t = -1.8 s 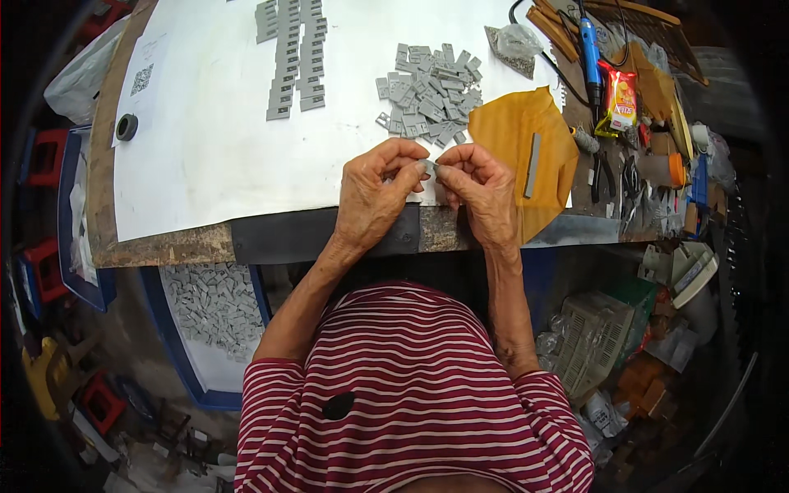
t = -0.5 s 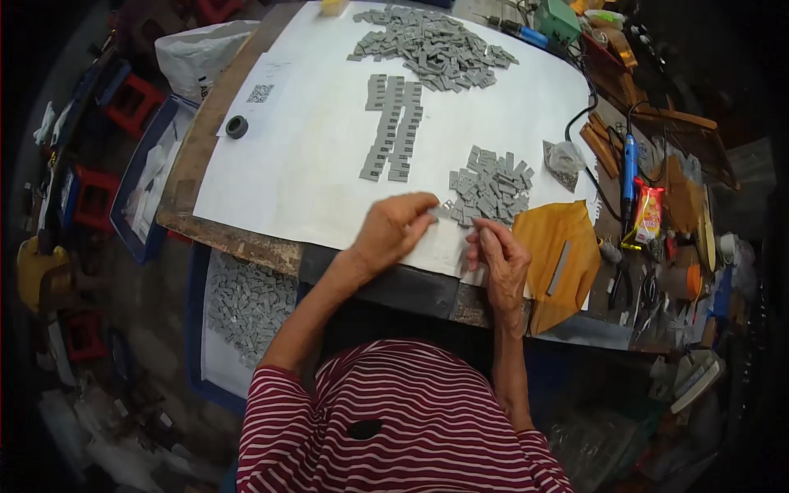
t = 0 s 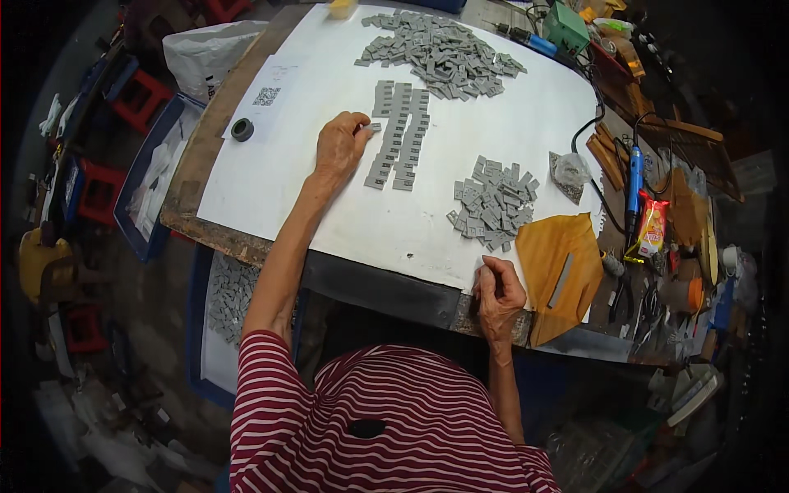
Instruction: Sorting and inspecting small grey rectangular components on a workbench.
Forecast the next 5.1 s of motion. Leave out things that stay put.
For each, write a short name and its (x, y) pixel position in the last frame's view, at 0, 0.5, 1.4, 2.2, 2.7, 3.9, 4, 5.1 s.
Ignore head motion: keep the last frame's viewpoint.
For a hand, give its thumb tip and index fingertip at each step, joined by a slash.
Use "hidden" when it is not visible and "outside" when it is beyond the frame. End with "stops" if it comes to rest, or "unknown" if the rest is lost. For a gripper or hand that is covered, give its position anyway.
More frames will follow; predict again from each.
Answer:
small grey rectangular component: hidden hidden hidden hidden (483, 220) (489, 252) (489, 252) (483, 274)
left hand: (369, 132)/(367, 124) (371, 129)/(368, 121) (367, 120)/(369, 115) (483, 223)/(488, 215) (483, 223)/(487, 217) (483, 261)/(496, 245) (483, 261)/(496, 246) (478, 270)/(484, 267)
right hand: (486, 273)/(484, 264) (483, 273)/(483, 264) (479, 269)/(479, 259) (510, 299)/(512, 290) (578, 257)/(579, 251) (580, 256)/(582, 252) (581, 257)/(583, 253) (505, 277)/(502, 275)

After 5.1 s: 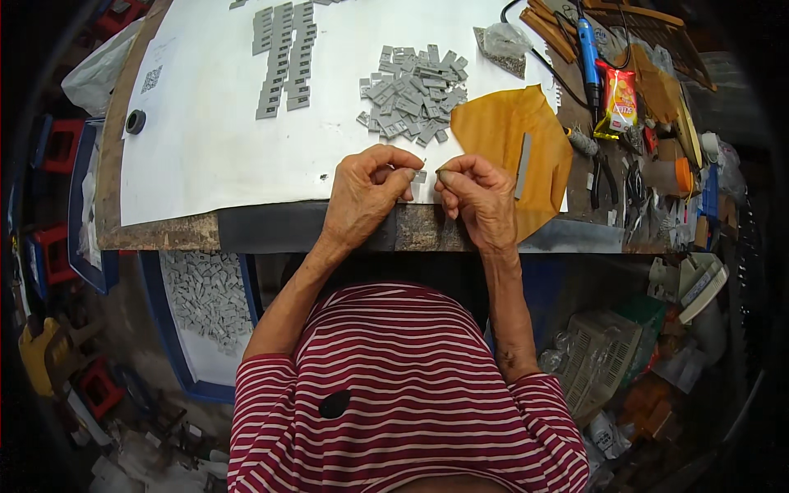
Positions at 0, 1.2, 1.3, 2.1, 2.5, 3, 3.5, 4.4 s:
left hand: (410, 173)/(418, 167) (419, 179)/(429, 175) (419, 178)/(430, 173) (427, 193)/(435, 165) (426, 186)/(434, 164) (425, 184)/(428, 165) stops
right hand: (447, 174)/(444, 172) (434, 188)/(434, 178) (433, 187)/(433, 179) (442, 181)/(442, 166) (443, 176)/(443, 169) (448, 169)/(439, 163) stops

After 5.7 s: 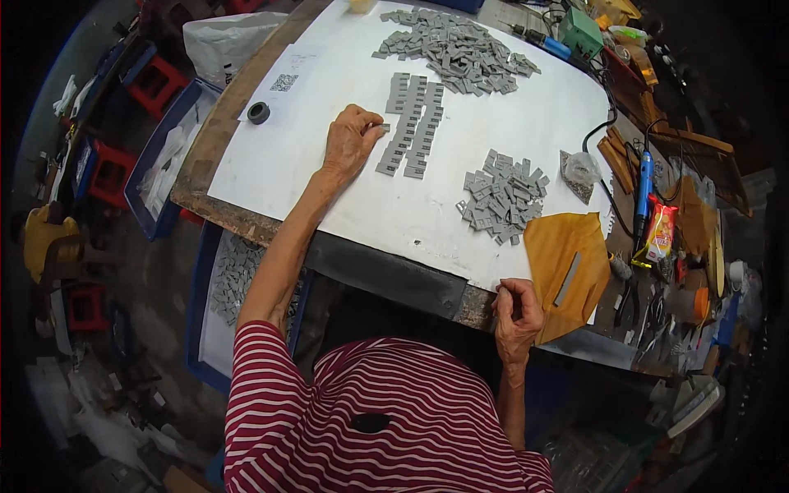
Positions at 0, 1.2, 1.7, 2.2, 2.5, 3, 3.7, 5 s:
small grey rectangular component: hidden hidden hidden hidden (462, 179) (463, 183) (476, 220) (501, 262)
left hand: (379, 131)/(379, 123) (387, 120)/(384, 112) (394, 131)/(399, 119) (461, 184)/(467, 171) (456, 186)/(463, 172) (460, 185)/(460, 179) (474, 221)/(474, 211) (495, 256)/(498, 252)
right hand: (504, 291)/(504, 287) (498, 301)/(497, 298) (495, 303)/(496, 297) (493, 309)/(494, 305) (501, 312)/(502, 306) (593, 265)/(594, 259) (581, 257)/(582, 253) (521, 274)/(519, 269)

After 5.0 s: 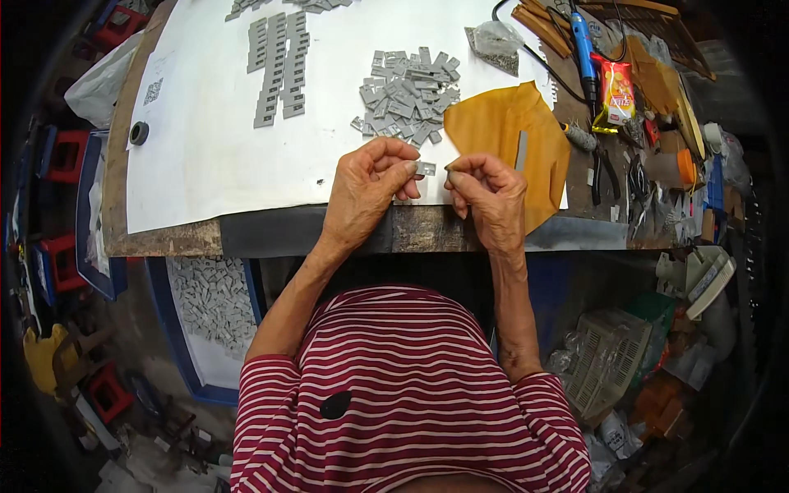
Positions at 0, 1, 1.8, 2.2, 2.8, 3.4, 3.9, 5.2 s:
small grey rectangular component: (424, 169) (433, 177) (429, 183) (426, 181) (424, 176) (305, 106) (251, 86) (255, 75)
left hand: (413, 164)/(418, 159) (420, 176)/(422, 169) (421, 183)/(426, 172) (422, 179)/(424, 170) (417, 186)/(422, 166) (299, 119)/(297, 109) (247, 92)/(243, 86) (248, 81)/(246, 73)
right hand: (454, 174)/(451, 169) (451, 178)/(447, 168) (441, 188)/(437, 176) (437, 184)/(433, 177) (443, 172)/(433, 169) (437, 186)/(431, 178) (432, 207)/(427, 196) (426, 222)/(419, 214)

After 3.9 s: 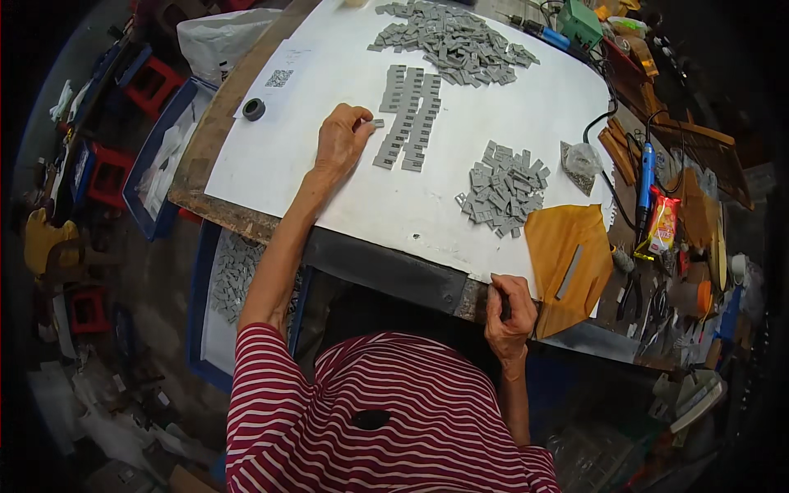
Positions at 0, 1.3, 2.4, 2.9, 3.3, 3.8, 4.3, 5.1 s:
small grey rectangular component: hidden hidden hidden (485, 209) (494, 232) (500, 238) (500, 240) (501, 255)
left hand: (370, 127)/(367, 119) (374, 117)/(374, 108) (472, 219)/(482, 209) (476, 213)/(492, 202) (487, 238)/(499, 225) (494, 236)/(506, 230) (500, 241)/(505, 226) (499, 253)/(505, 243)
right hand: (496, 288)/(496, 278) (485, 298)/(484, 290) (512, 303)/(515, 293) (589, 255)/(590, 249) (583, 249)/(584, 245) (586, 249)/(589, 248) (547, 271)/(546, 267) (509, 263)/(511, 256)

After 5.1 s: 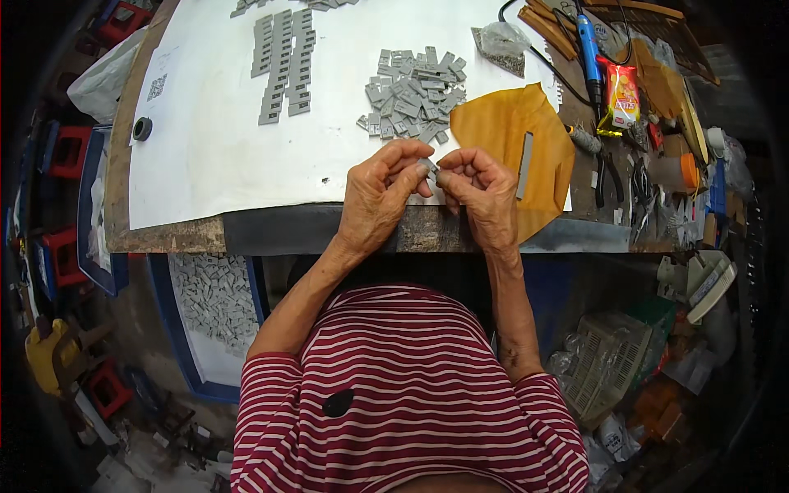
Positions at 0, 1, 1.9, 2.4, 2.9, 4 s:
small grey rectangular component: (429, 169) (415, 168) (260, 89) (263, 87) (265, 79) (260, 80)
left hand: (424, 168)/(430, 154) (408, 178)/(411, 158) (256, 96)/(250, 88) (258, 92)/(253, 83) (261, 83)/(260, 77) (369, 132)/(366, 117)
right hand: (442, 175)/(443, 166) (429, 166)/(428, 161) (439, 169)/(432, 164) (446, 187)/(439, 180) (446, 200)/(439, 193) (456, 215)/(452, 209)

